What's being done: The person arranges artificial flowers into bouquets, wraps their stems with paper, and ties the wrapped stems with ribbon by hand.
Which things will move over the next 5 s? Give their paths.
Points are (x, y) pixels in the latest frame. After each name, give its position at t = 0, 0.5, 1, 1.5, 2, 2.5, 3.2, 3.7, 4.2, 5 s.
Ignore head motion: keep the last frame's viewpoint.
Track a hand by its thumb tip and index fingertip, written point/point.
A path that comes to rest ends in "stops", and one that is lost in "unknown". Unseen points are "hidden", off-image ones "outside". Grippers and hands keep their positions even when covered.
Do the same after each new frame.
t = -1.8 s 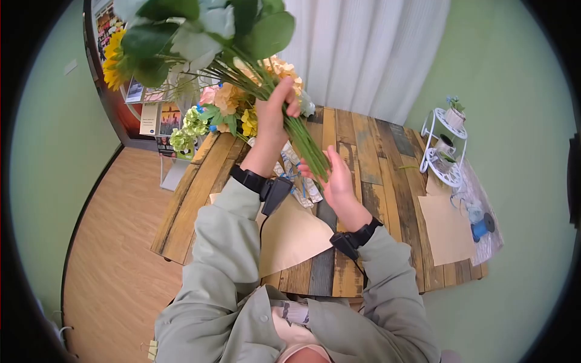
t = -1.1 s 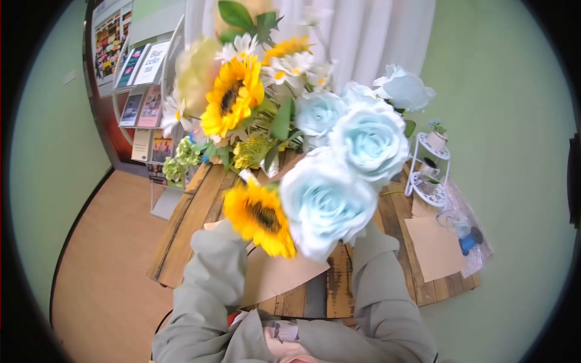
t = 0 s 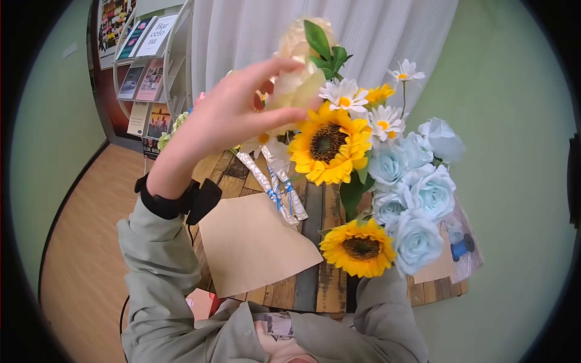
sunflower, daisy and blue rose bouquet: (359, 163) (366, 163) (331, 184) (318, 180) (393, 135) (315, 123) (194, 213) (204, 219) (201, 217) (206, 218)
tan wrapping paper with patterned white side: (252, 240) (252, 240) (252, 240) (252, 240) (252, 240) (252, 242) (268, 250) (274, 252) stops
wrapped peach and yellow bouquet: (265, 145) (265, 145) (265, 145) (265, 145) (265, 145) (265, 145) (265, 145) (265, 145) (270, 145) (287, 157)
wrapped pink, green and blue bouquet: (238, 152) (238, 152) (238, 152) (238, 152) (238, 152) (238, 152) (238, 152) (238, 152) (247, 152) (259, 156)
wrapped pale-flowered bouquet: hidden (271, 165) (271, 165) (271, 165) (271, 165) (271, 165) (271, 165) (271, 165) (274, 162) (281, 158)
left hand: (288, 99)/(287, 78) (281, 73)/(281, 57) (291, 135)/(293, 127) (311, 78)/(312, 67) (247, 153)/(240, 163) (198, 267)/(212, 255) (242, 247)/(256, 226) (239, 253)/(244, 245) (239, 256)/(243, 248) (243, 252)/(246, 245)
right hand: (375, 220)/(377, 218) (372, 134)/(373, 137) (347, 155)/(348, 159) (345, 167)/(347, 172) (368, 175)/(369, 181) (307, 190)/(323, 197) (238, 256)/(249, 257) (277, 254)/(274, 236) (293, 197)/(289, 180) (320, 243)/(323, 237)

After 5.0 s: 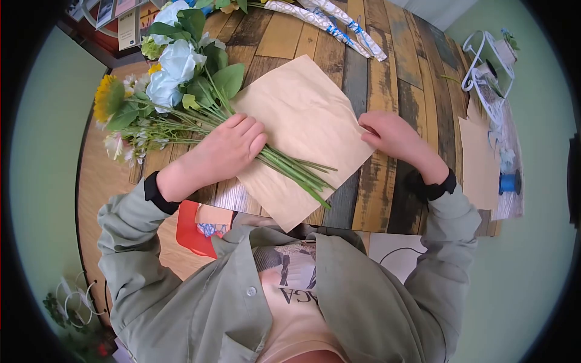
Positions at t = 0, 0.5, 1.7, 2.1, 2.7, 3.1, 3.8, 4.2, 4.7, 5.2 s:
sunflower, daisy and blue rose bouquet: (191, 111) (189, 103) (200, 106) (195, 108) (199, 107) (199, 108) (201, 106) (199, 105) (211, 106) (211, 105)
tan wrapping paper with patterned white side: (298, 141) (315, 141) (315, 141) (315, 141) (309, 136) (309, 136) (314, 139) (320, 125) (327, 127) (319, 122)
left hand: (251, 150)/(255, 138) (258, 137)/(262, 127) (259, 169)/(274, 150) (254, 183)/(262, 150) (233, 191)/(244, 176) (237, 187)/(242, 179) (243, 181)/(247, 173) (265, 126)/(267, 118) (273, 118)/(272, 110) (271, 112)/(274, 103)
right hand: (366, 134)/(369, 125) (323, 200)/(327, 183) (313, 161)/(316, 157) (313, 156)/(320, 147) (309, 162)/(318, 149) (310, 163)/(319, 150) (310, 163)/(319, 151) (320, 159)/(320, 150) (355, 153)/(362, 143) (356, 159)/(358, 141)

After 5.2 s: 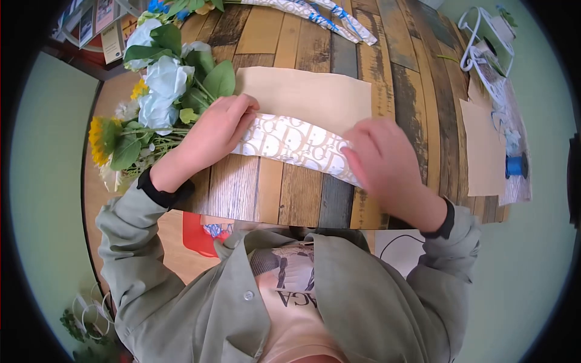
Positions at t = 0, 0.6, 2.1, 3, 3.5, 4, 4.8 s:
sunflower, daisy and blue rose bouquet: (186, 123) (183, 124) (180, 123) (179, 128) (172, 133) (168, 135) (179, 133)
tan wrapping paper with patterned white side: (301, 125) (296, 121) (304, 133) (301, 131) (279, 155) (283, 174) (279, 197)
left hand: (252, 118)/(254, 108) (252, 147)/(265, 129) (252, 138)/(251, 134) (255, 154)/(256, 143) (243, 144)/(221, 116) (225, 145)/(223, 134) (267, 164)/(269, 135)
right hand: (346, 161)/(346, 142) (314, 165)/(312, 152) (307, 105)/(320, 83) (297, 98)/(316, 87) (303, 175)/(305, 172) (302, 136)/(311, 125) (295, 179)/(306, 160)

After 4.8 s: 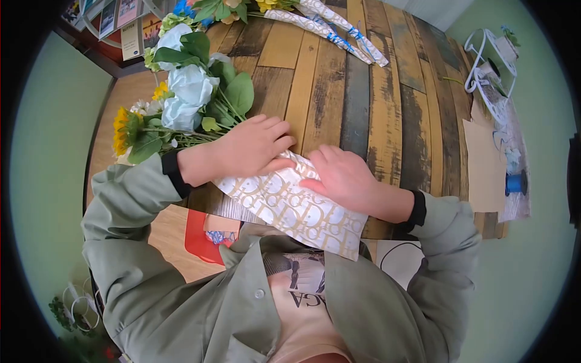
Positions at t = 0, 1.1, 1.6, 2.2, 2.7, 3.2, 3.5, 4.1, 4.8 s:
sunflower, daisy and blue rose bouquet: (204, 130) (208, 121) (215, 126) (225, 121) (236, 113) (243, 109) (236, 112) stops
tan wrapping paper with patterned white side: (295, 198) (325, 175) (316, 184) (324, 178) (338, 164) (337, 167) (330, 164) stops
left hand: (285, 167)/(289, 141) (267, 148)/(267, 146) (277, 166)/(281, 158) (283, 157)/(286, 151) (295, 160)/(307, 141) (311, 154)/(315, 145) (304, 159)/(306, 146) (331, 180)/(337, 163) (342, 182)/(349, 165)
right hand: (309, 184)/(321, 167) (348, 118)/(341, 123) (284, 140)/(287, 139) (301, 137)/(308, 142) (366, 156)/(369, 158) (358, 182)/(365, 174) (351, 192)/(356, 185) (356, 198)/(362, 184) (373, 205)/(371, 176)

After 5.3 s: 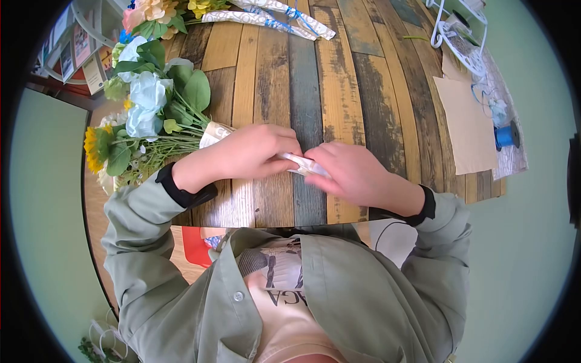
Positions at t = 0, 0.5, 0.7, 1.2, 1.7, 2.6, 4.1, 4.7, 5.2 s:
tan wrapping paper with patterned white side: (281, 159) (278, 151) (279, 151) (279, 152) (276, 147) (282, 149) (279, 156) (283, 155) (284, 142)
left hand: (290, 170)/(294, 156) (298, 174)/(306, 158) (298, 178)/(304, 166) (303, 182)/(303, 170) (290, 178)/(305, 157) (279, 155)/(283, 135) (296, 170)/(301, 157) (301, 169)/(306, 155) (288, 151)/(307, 129)
right hand: (316, 179)/(309, 158) (314, 134)/(323, 141) (314, 133)/(324, 137) (313, 125)/(324, 132) (316, 127)/(323, 128) (310, 190)/(305, 179) (311, 156)/(311, 164) (311, 151)/(311, 153) (314, 145)/(320, 142)

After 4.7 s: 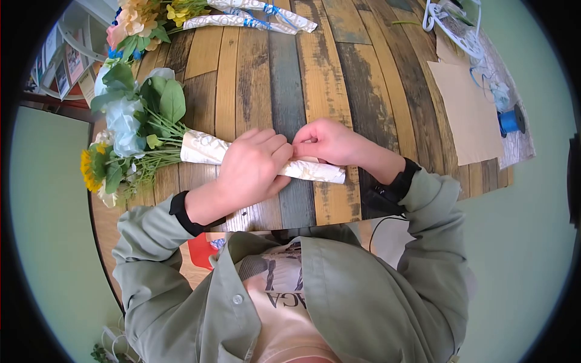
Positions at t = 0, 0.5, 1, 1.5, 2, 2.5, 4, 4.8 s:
sunflower, daisy and blue rose bouquet: (158, 141) (153, 138) (159, 130) (159, 129) (154, 129) (145, 133) (146, 128) (151, 134)
tan wrapping paper with patterned white side: (263, 159) (262, 147) (268, 150) (273, 153) (266, 147) (252, 148) (227, 133) (233, 148)
piece of blue ribbon: (480, 78) (480, 78) (480, 78) (486, 77) (492, 48) (274, 130) (249, 151) (253, 153)
left hand: (282, 173)/(285, 159) (266, 156)/(284, 131) (271, 161)/(284, 149) (272, 163)/(286, 150) (269, 160)/(282, 148) (263, 164)/(272, 148) (142, 156)/(143, 154) (219, 172)/(218, 159)
right hand: (294, 152)/(295, 154) (294, 147)/(300, 143) (304, 167)/(309, 160) (478, 76)/(477, 72) (489, 45)/(486, 49) (286, 167)/(296, 151) (284, 154)/(286, 136) (288, 170)/(258, 143)

